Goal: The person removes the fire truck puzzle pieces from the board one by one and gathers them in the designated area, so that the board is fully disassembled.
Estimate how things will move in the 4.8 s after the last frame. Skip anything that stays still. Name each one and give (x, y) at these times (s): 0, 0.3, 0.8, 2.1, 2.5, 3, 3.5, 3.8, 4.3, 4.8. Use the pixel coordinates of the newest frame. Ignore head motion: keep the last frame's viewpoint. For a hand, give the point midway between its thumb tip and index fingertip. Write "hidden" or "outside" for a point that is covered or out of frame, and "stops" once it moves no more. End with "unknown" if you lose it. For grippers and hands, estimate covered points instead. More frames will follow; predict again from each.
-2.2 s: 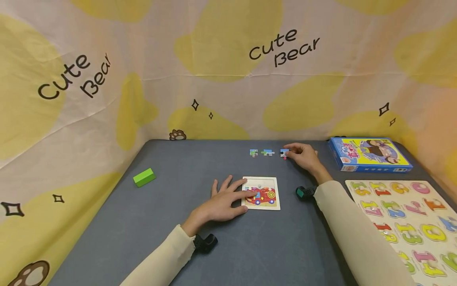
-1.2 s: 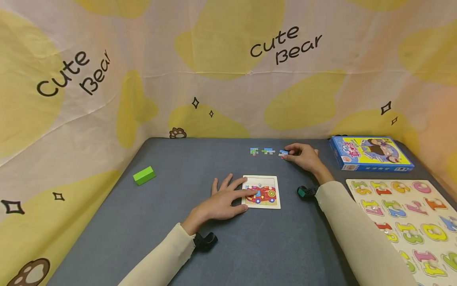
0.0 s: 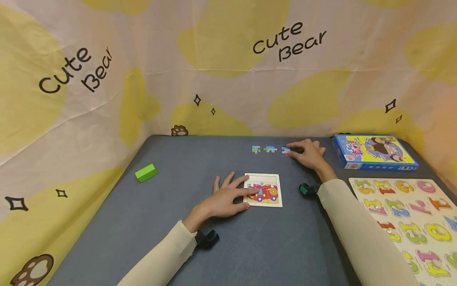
left hand: (251, 198) (251, 199) (250, 200) (247, 189) (247, 187) unknown
right hand: (286, 149) (286, 148) (286, 145) (251, 187) stops

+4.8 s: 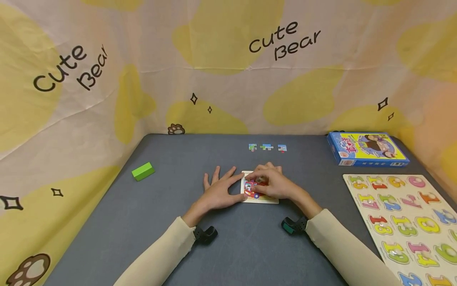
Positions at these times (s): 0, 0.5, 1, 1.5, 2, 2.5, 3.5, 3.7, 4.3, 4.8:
pink-red and pale blue puzzle piece: (249, 185) (253, 178) (256, 167) (255, 162) (254, 162) (254, 159) stops
right hand: (245, 185) (250, 179) (254, 167) (252, 161) (253, 161) (253, 159) (254, 156) (256, 157) (260, 167) (263, 172)

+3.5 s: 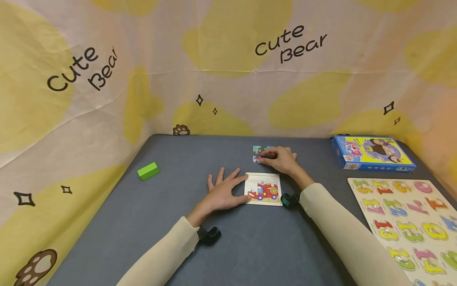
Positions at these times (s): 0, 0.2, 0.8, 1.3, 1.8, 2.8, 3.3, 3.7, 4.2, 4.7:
right hand: (258, 158) (260, 158) (265, 169) (267, 174) (264, 183) (261, 188) stops

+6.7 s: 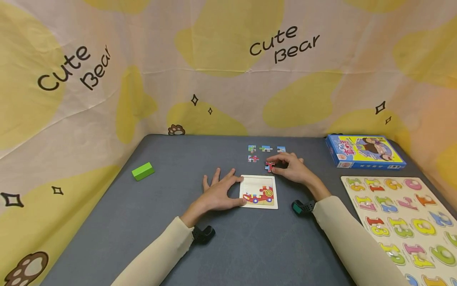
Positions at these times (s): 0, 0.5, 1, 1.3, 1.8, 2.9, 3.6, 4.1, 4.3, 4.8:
right hand: (267, 166) (267, 162) (266, 161) (267, 162) (268, 160) (270, 169) (264, 185) (264, 189) stops

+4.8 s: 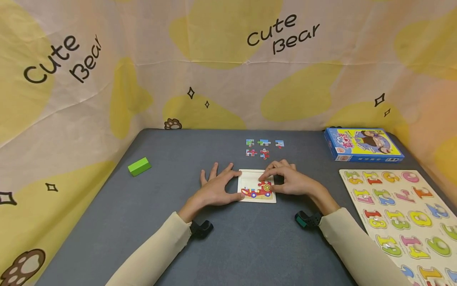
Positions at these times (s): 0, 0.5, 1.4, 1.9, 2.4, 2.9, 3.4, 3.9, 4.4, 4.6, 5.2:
red puzzle piece with yellow hose reel: (266, 187) (266, 187) (266, 187) (265, 187) (265, 186) (266, 182) (270, 175) (276, 166) (280, 160) (280, 158) (280, 156)
right hand: (262, 186) (262, 186) (262, 186) (262, 186) (262, 185) (264, 181) (269, 175) (276, 167) (279, 160) (279, 157) (280, 155)

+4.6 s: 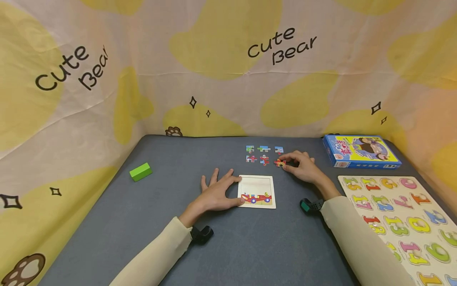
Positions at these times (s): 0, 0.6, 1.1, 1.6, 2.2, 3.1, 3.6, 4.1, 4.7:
right hand: (279, 163) (279, 160) (281, 160) (281, 159) (276, 166) (247, 198) stops

